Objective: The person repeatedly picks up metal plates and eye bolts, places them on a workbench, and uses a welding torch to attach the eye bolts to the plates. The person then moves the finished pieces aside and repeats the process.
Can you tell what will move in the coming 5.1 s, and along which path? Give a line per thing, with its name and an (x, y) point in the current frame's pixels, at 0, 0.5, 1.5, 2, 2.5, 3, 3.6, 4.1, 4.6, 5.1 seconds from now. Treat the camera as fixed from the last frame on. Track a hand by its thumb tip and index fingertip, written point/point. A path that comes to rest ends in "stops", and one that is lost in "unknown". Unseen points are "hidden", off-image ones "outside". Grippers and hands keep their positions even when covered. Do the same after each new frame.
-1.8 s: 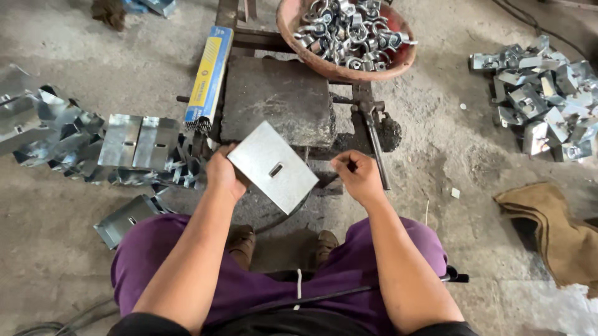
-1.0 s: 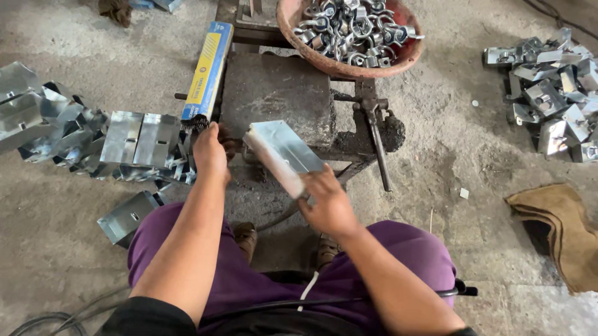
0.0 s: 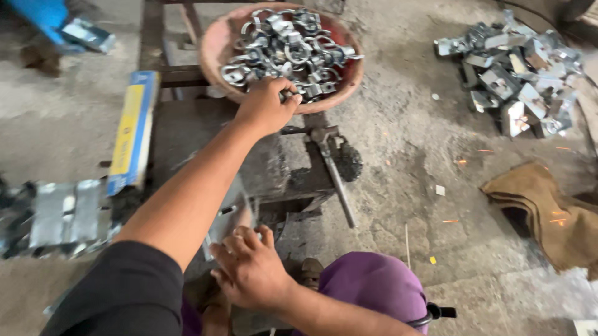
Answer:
slotted metal plate: (227, 213) (195, 185) (223, 211) (223, 211) (232, 211) (233, 208) (238, 202) (241, 207) (238, 208) (198, 178)
eye bolt ring with bracket: hidden hidden (291, 176) (255, 199) (231, 190) (232, 193) (236, 187) (238, 190) (234, 191) (203, 177)
metal-handled hammer: (333, 170) (333, 170) (333, 170) (333, 170) (333, 159) (337, 157) (249, 233) outside (271, 218) (317, 184)
left hand: (299, 97)/(293, 92) (314, 84)/(298, 72) (290, 158)/(284, 153) (247, 179)/(251, 178) (229, 173)/(230, 168) (234, 178)/(230, 170) (227, 171)/(222, 159) (226, 174)/(225, 164) (224, 175)/(226, 165) (191, 166)/(189, 163)
right hand: (218, 277)/(215, 246) (270, 254)/(272, 239) (297, 204)/(304, 194) (274, 224)/(276, 215) (345, 190)/(350, 173) (345, 216)/(353, 209) (300, 256)/(307, 247) (434, 321)/(451, 313) (315, 249)/(319, 246) (356, 202)/(361, 186)

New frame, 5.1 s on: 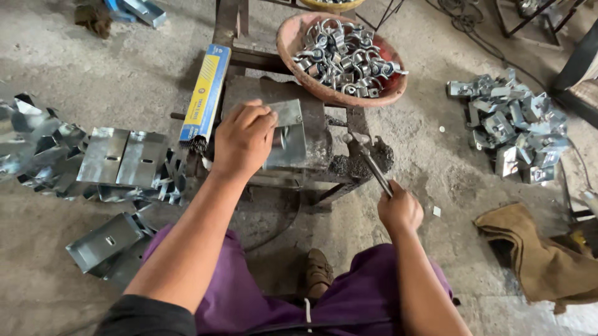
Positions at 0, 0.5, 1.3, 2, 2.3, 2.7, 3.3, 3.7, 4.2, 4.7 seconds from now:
eye bolt ring with bracket: (283, 136) (283, 129) (283, 121) (281, 123) (280, 124) (280, 125) (280, 124) hidden hidden hidden
welding electrode holder with cable: (457, 301) (457, 301) (454, 297) (392, 198) (362, 189) (357, 189) (354, 188) (352, 187) (350, 187) (346, 186)
left hand: (275, 126)/(275, 122) (283, 141)/(284, 126) (282, 120)/(281, 116) (277, 121)/(275, 117) (274, 122)/(274, 116) (274, 122)/(276, 119) (274, 122)/(275, 119) (275, 121)/(275, 118) (271, 118)/(273, 111) (269, 122)/(272, 115)
right hand: (385, 193)/(390, 181) (369, 190)/(377, 173) (459, 283)/(437, 283) (386, 186)/(396, 186) (344, 184)/(362, 175) (337, 185)/(354, 178) (333, 187)/(348, 179) (330, 189)/(347, 186) (328, 190)/(346, 182) (323, 192)/(346, 185)

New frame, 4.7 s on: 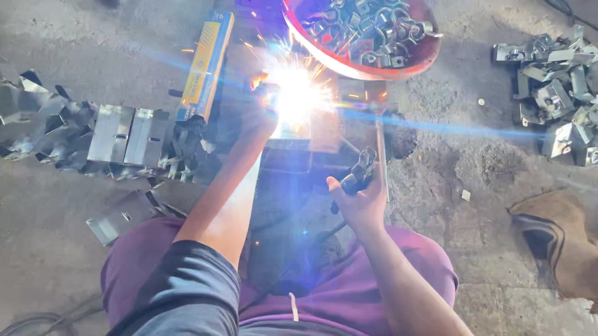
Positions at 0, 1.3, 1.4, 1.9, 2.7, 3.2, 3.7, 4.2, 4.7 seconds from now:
slotted metal plate: (289, 106) (289, 109) (289, 109) (285, 104) (280, 92) (287, 104) (292, 101) (287, 90) (268, 108)
eye bolt ring with bracket: hidden hidden hidden hidden (279, 88) (284, 120) (289, 117) (290, 93) (286, 123)
welding electrode holder with cable: (353, 179) (352, 177) (352, 178) (401, 168) (435, 186) (419, 180) (415, 178) (447, 202) (474, 292)
left hand: (276, 98)/(278, 89) (278, 97)/(277, 92) (277, 97)/(276, 93) (258, 85)/(257, 84) (290, 120)/(248, 109) (247, 143)/(312, 143) (253, 141)/(315, 141) (256, 115)/(278, 112) (258, 133)/(291, 54)
right hand: (331, 180)/(357, 174) (329, 178)/(355, 173) (329, 178)/(355, 173) (407, 152)/(408, 149) (432, 154)/(425, 154) (418, 147)/(410, 152) (416, 148)/(412, 151) (459, 173)/(444, 175) (442, 277)/(434, 283)

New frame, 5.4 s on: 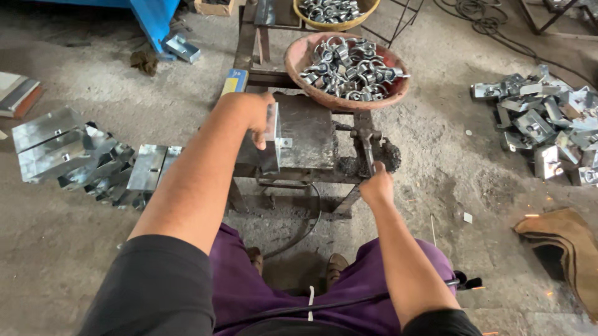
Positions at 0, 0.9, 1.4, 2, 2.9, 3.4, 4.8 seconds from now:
slotted metal plate: (271, 137) (272, 138) (271, 139) (252, 121) (297, 149) stops
eye bolt ring with bracket: (285, 143) (285, 142) (284, 142) (253, 133) (296, 147) (296, 148) hidden
metal-handled hammer: (367, 152) (313, 136) (371, 160) (381, 169) stops
welding electrode holder with cable: (465, 281) (465, 281) (465, 281) (465, 281) (457, 269) (481, 196) (362, 196)
left hand: (257, 149)/(268, 100) (263, 148)/(273, 101) (265, 155)/(291, 104) (233, 144)/(272, 139) (275, 175)/(271, 130) (262, 178)/(261, 134) (259, 182)/(255, 136)
right hand: (367, 178)/(376, 159) (333, 164)/(330, 145) (383, 188)/(379, 169) (400, 186)/(409, 174) (451, 261)/(442, 261) (522, 201)/(493, 186) (340, 205)/(355, 195)

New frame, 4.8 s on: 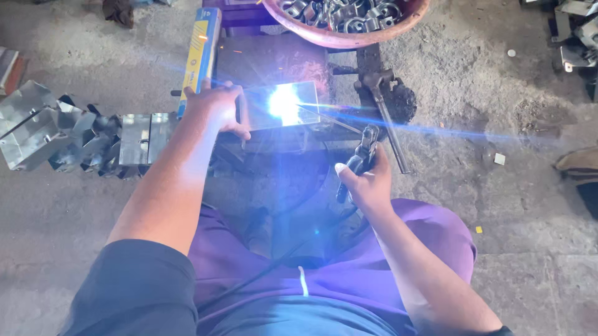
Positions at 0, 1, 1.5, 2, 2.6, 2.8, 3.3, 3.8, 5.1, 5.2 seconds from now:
slotted metal plate: (282, 105) (282, 107) (285, 109) (295, 115) (280, 109) stops
eye bolt ring with bracket: hidden hidden hidden (297, 113) (280, 108) stops
welding electrode holder with cable: (358, 163) (361, 167) (370, 170) (401, 177) (307, 192) (288, 189) (285, 185) (294, 183) (299, 186) (272, 184)
left hand: (248, 145)/(237, 90) (246, 142)/(239, 85) (249, 146)/(244, 91) (262, 152)/(259, 77) (321, 224)/(320, 189) (322, 217)/(320, 194) (323, 211)/(320, 196) (322, 207)/(325, 196) (319, 210)/(317, 197) (318, 211)/(316, 194)
right hand: (340, 166)/(357, 152) (340, 168)/(360, 160) (349, 167)/(368, 156) (378, 165)/(397, 154) (316, 199)/(337, 158) (303, 203)/(312, 164) (302, 195)/(307, 161) (301, 193)/(306, 158) (306, 191)/(312, 158) (329, 176)/(341, 148)

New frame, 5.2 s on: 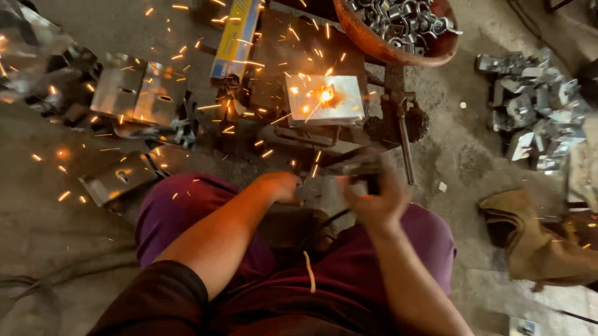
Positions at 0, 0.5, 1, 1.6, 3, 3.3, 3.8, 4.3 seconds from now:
welding electrode holder with cable: (363, 171) (412, 160) (404, 160) (411, 155) (435, 172) (458, 210) (444, 290) (459, 309)
left hand: (299, 206)/(298, 189) (280, 210)/(276, 186) (272, 217)/(270, 194) (271, 221)/(270, 201) (294, 185)/(289, 168) (273, 126)/(267, 69) (279, 123)/(276, 58) (401, 209)/(444, 167)
right hand: (354, 174)/(374, 152) (387, 160)/(397, 151) (367, 163)/(382, 145) (366, 167)/(382, 148) (416, 158)/(418, 151) (473, 200)/(452, 193) (438, 278)/(420, 277) (441, 302)/(433, 315)

